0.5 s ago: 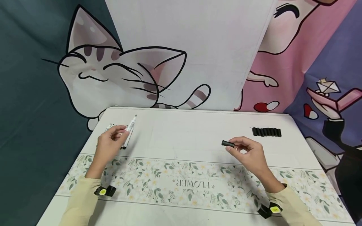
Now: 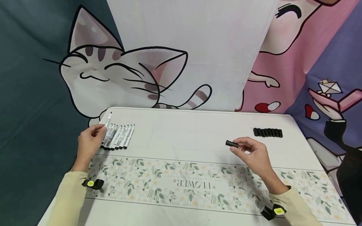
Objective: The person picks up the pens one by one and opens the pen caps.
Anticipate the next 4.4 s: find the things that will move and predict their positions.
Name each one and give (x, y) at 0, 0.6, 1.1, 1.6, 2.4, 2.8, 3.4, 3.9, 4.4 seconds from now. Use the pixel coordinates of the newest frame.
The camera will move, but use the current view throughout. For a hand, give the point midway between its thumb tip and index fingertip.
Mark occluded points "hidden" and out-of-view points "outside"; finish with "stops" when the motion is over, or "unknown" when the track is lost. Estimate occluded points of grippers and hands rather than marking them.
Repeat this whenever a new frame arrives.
white marker pen: (107, 123) (98, 127) (98, 132) (100, 134) stops
black pen cap: (232, 144) (241, 141) (252, 138) (262, 137) (271, 132) (273, 131) (278, 129) (285, 127) (288, 127)
left hand: (103, 127) (93, 129) (94, 133) (95, 134) (96, 133) (97, 129) (115, 130) (128, 136) (144, 147)
right hand: (233, 146) (243, 143) (254, 140) (264, 139) (272, 133) (274, 132) (279, 130) (285, 128) (290, 128)

